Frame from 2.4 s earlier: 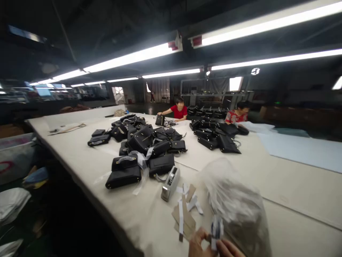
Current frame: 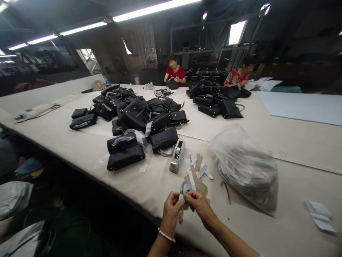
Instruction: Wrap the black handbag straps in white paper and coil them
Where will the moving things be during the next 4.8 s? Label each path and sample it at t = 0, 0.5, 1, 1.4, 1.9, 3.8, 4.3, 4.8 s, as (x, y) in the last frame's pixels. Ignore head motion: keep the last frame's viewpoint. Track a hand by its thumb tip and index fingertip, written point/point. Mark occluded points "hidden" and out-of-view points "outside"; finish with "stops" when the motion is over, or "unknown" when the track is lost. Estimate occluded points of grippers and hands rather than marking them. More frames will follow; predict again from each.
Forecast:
black strap coiled in white wrap: (184, 193) (150, 173) (155, 167) (156, 165) (163, 162) hidden hidden hidden
left hand: (183, 198)/(182, 198) (147, 172)/(147, 175) (151, 166)/(153, 168) (151, 163)/(154, 165) (163, 161)/(164, 162) unknown
right hand: (183, 195)/(186, 203) (175, 160)/(177, 163) (174, 167)/(176, 170) (172, 171)/(175, 176) (161, 160)/(165, 158) unknown

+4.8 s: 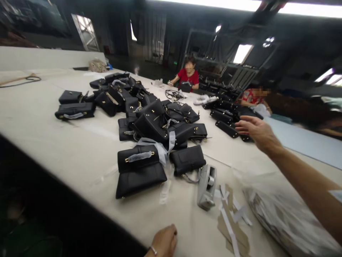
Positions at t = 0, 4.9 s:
left hand: (178, 241)/(178, 235) (169, 189)/(168, 187)

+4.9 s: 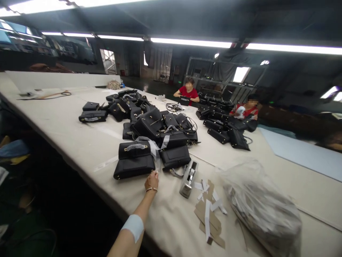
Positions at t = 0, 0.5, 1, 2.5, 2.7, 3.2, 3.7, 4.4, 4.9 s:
long translucent white paper sleeve: (156, 157) (166, 191) (165, 220) outside outside outside outside outside outside
left hand: (157, 175)/(157, 175) outside outside outside outside outside outside outside outside

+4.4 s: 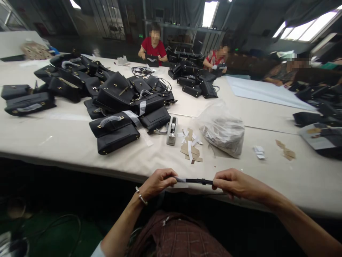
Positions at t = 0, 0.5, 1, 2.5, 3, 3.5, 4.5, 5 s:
black strap with gold clasps: (206, 182) (196, 190) (202, 194) (214, 203) (215, 201) (231, 199) (288, 214) outside
long translucent white paper sleeve: (180, 183) (186, 198) (194, 193) (207, 202) (208, 205) (211, 198) (230, 222) outside
left hand: (176, 182)/(178, 184) (193, 194)/(194, 192) (194, 194)/(195, 191) (213, 203)/(211, 200) (218, 199)/(213, 200) (216, 190)/(216, 194) (237, 196)/(225, 198) (337, 231)/(311, 229)
right hand: (211, 184)/(216, 193) (200, 189)/(204, 195) (213, 200)/(213, 205) (220, 208)/(228, 217) (220, 205)/(227, 212) (244, 200)/(252, 209) outside outside

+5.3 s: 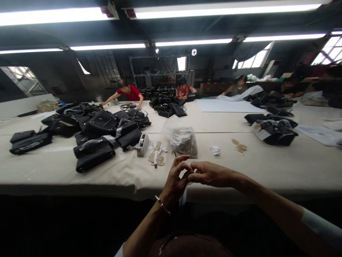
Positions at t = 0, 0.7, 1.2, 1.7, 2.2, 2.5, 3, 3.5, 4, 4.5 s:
black strap with gold clasps: (189, 173) (193, 174) (188, 148) (178, 146) (176, 157) (175, 142) (182, 147) (184, 172) (185, 132) (186, 153)
long translucent white paper sleeve: (183, 193) (188, 174) (187, 151) (178, 146) (173, 156) (174, 143) (182, 148) (183, 172) (184, 133) (185, 153)
left hand: (194, 172)/(191, 176) (183, 174)/(184, 174) (190, 161)/(194, 166) (176, 164)/(178, 159) (170, 153)/(169, 155) (170, 148)/(173, 154) (179, 163)/(185, 169) (175, 165)/(174, 167) (182, 152)/(186, 155) (172, 155)/(173, 155)
right hand: (189, 179)/(191, 180) (205, 171)/(207, 186) (199, 125)/(189, 125) (178, 154)/(171, 155) (173, 152)/(175, 164) (175, 136)/(169, 137) (181, 154)/(180, 155) (184, 168)/(188, 179) (181, 135)/(180, 134) (180, 159)/(184, 162)

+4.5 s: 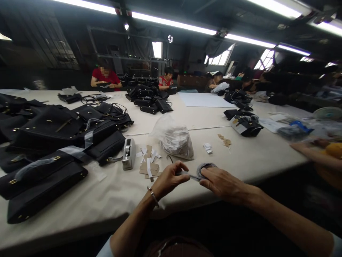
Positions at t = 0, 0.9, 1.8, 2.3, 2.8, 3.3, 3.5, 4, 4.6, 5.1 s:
black strap with gold clasps: (206, 172) (202, 152) (190, 208) (195, 216) (198, 221) (167, 179) (166, 180) (166, 181) (175, 186) (172, 183)
long translucent white paper sleeve: (205, 172) (202, 153) (188, 208) (193, 216) (197, 221) (167, 179) (166, 180) (166, 181) (175, 186) (172, 183)
small white paper strip: hidden (154, 180) (154, 180) (154, 180) (154, 180) (154, 180) (154, 180) (154, 180) (152, 181) (157, 166)
left hand: (191, 178)/(188, 175) (194, 183)/(199, 186) (180, 201)/(179, 204) (181, 206)/(182, 203) (186, 212)/(189, 212) (169, 189)/(172, 185) (167, 190)/(168, 187) (169, 188)/(170, 187) (179, 193)/(178, 194) (175, 192)/(176, 190)
right hand: (201, 181)/(205, 183) (195, 160)/(194, 154) (185, 206)/(187, 219) (193, 203)/(189, 220) (193, 201)/(195, 227) (173, 189)/(167, 184) (172, 189)/(166, 185) (172, 186)/(170, 187) (157, 176)/(156, 178) (157, 175)/(160, 172)

